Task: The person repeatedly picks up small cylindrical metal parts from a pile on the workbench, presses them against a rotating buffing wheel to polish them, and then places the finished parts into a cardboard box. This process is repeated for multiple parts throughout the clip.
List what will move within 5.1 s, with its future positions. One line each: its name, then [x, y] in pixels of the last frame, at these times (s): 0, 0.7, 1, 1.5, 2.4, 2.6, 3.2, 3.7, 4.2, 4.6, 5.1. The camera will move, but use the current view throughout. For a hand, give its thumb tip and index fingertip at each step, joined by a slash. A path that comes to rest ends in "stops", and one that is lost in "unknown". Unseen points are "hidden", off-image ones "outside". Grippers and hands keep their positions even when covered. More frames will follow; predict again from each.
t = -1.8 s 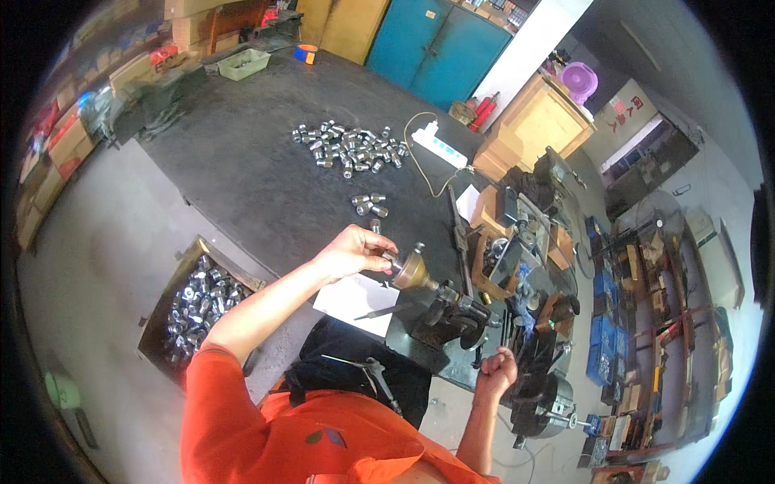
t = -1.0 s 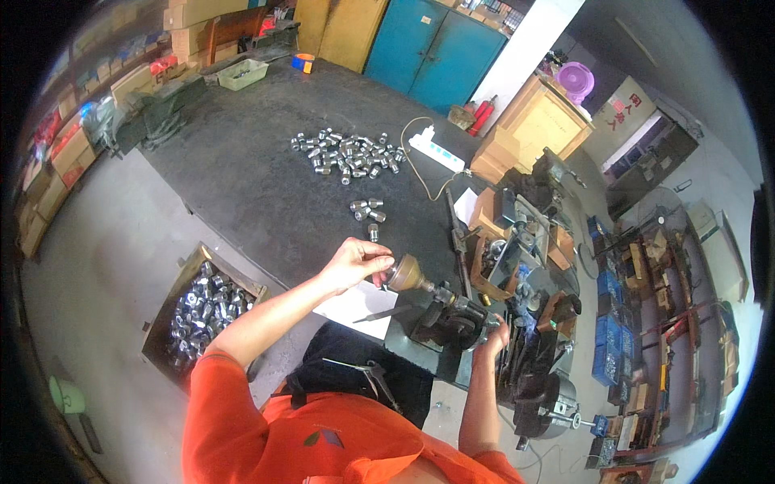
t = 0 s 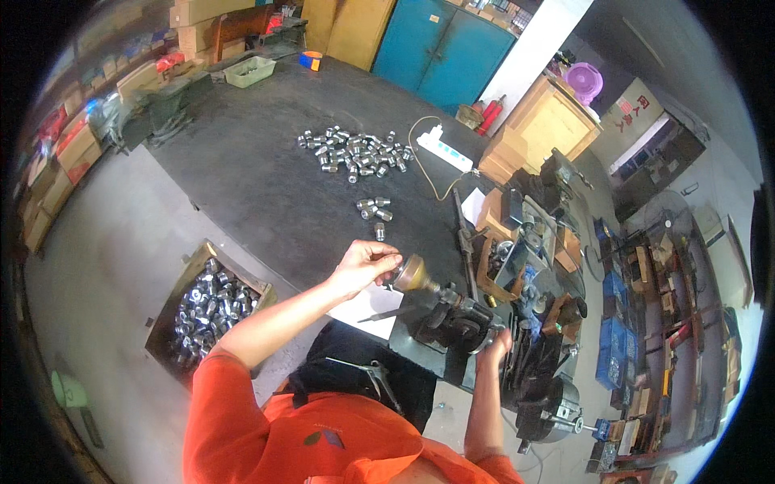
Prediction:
small cylindrical metal part: [380, 231] [380, 231] [380, 231] [380, 231] [385, 228] [383, 234] [357, 295] [371, 272] [391, 263] stops
black hand crank of bench machine: [487, 340] [478, 357] [495, 314] [487, 353] [483, 340] [480, 341] [480, 342] [480, 344] [480, 346] [481, 356] [498, 313]
left hand: [401, 258]/[402, 261] [387, 254]/[390, 257] [378, 251]/[380, 253] [219, 316]/[213, 317] [385, 243]/[382, 231] [384, 244]/[379, 234] [359, 303]/[357, 292] [369, 267]/[370, 261] [389, 256]/[394, 252] [390, 260]/[395, 257] [392, 263]/[398, 259]
right hand: [503, 326]/[497, 322] [511, 352]/[500, 349] [513, 306]/[505, 304] [529, 355]/[515, 348] [498, 336]/[493, 330] [496, 339]/[491, 335] [497, 340]/[492, 336] [497, 341]/[493, 335] [499, 343]/[493, 338] [510, 356]/[504, 350] [518, 302]/[510, 298]

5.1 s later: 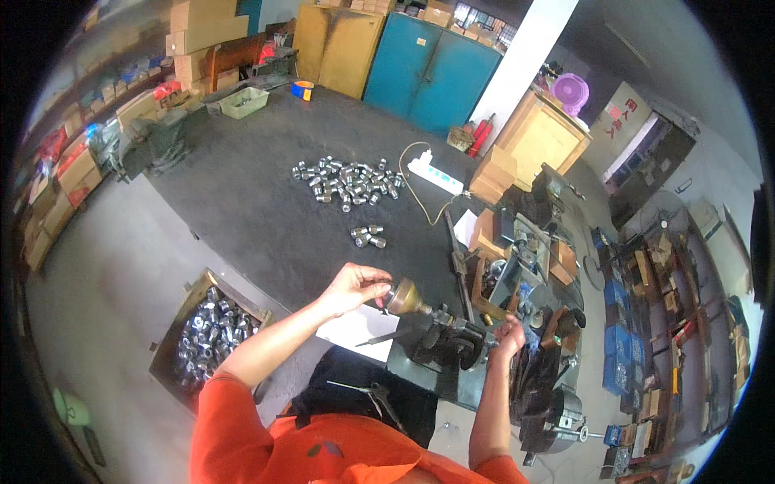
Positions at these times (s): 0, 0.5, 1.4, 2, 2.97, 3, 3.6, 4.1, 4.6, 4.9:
small cylindrical metal part: [362, 240] [362, 240] [362, 240] [362, 240] [362, 240] [362, 240] [349, 263] [353, 323] [380, 290] [387, 289]
black hand crank of bench machine: [496, 332] [479, 371] [503, 333] [482, 355] [478, 356] [481, 353] [478, 360] stops
left hand: [388, 289]/[393, 284] [390, 291]/[394, 285] [386, 284]/[390, 281] [381, 284]/[385, 281] [312, 270]/[311, 258] [328, 261]/[327, 250] [350, 268]/[350, 259] [354, 329]/[356, 316] [377, 286]/[380, 285] [385, 284]/[389, 283]
right hand: [516, 320]/[508, 316] [510, 372]/[503, 367] [528, 321]/[521, 317] [499, 343]/[493, 341] [498, 346]/[492, 343] [498, 343]/[492, 339] [495, 359]/[490, 354] stops

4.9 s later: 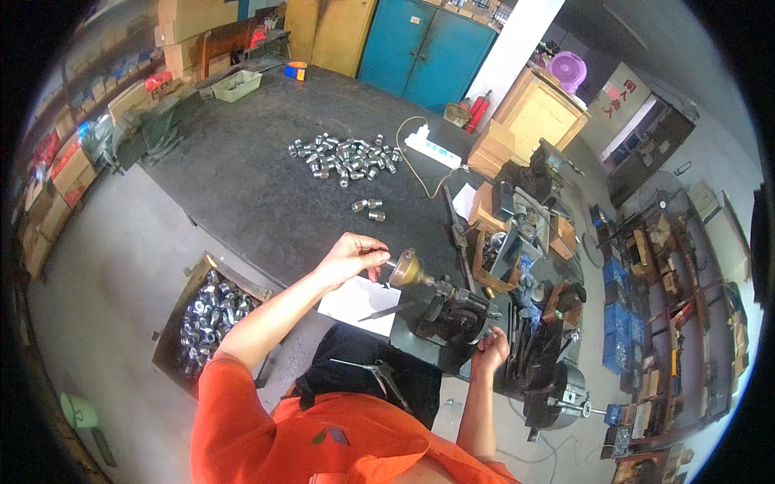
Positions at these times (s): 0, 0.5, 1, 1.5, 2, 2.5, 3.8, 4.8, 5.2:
small cylindrical metal part: [358, 206] [358, 206] [358, 206] [358, 206] [358, 206] [358, 206] [356, 204] [355, 297] [381, 260]
black hand crank of bench machine: [483, 334] [492, 344] [489, 330] [489, 345] [492, 312] [485, 347] [490, 323] [483, 334] [483, 336]
left hand: [387, 256]/[390, 256] [386, 261]/[391, 255] [392, 263]/[399, 256] [392, 259]/[395, 256] [392, 251]/[393, 255] [386, 255]/[388, 255] [357, 215]/[355, 204] [355, 301]/[357, 286] [378, 258]/[382, 252]
right hand: [500, 332]/[495, 328] [532, 334]/[521, 331] [503, 317]/[498, 312] [525, 343]/[516, 338] [506, 304]/[498, 303] [524, 351]/[510, 343] [504, 315]/[498, 310] [502, 333]/[494, 329] [501, 334]/[494, 330]

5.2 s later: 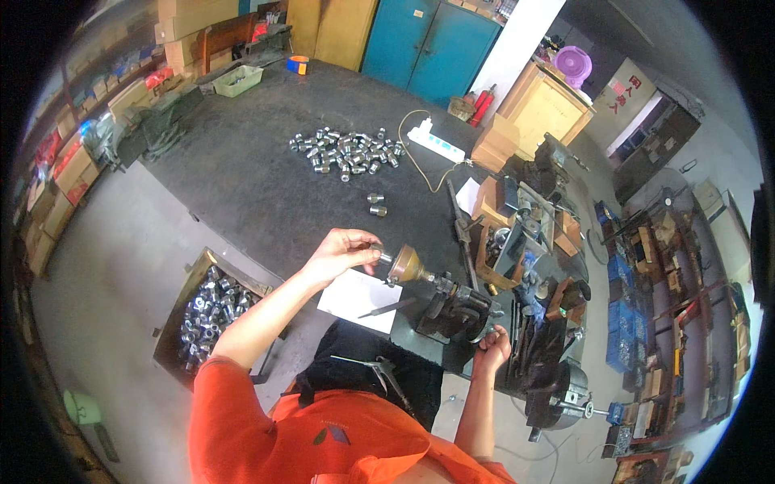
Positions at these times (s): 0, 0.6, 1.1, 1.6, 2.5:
black hand crank of bench machine: [486, 333] [484, 347] [502, 306] [482, 345] [495, 311]
left hand: [377, 254]/[382, 247] [386, 255]/[393, 248] [387, 260]/[394, 250] [391, 258]/[396, 252] [391, 248]/[391, 261]
right hand: [503, 331]/[497, 327] [514, 345]/[505, 341] [526, 289]/[518, 286] [510, 339]/[502, 337] [506, 304]/[499, 301]

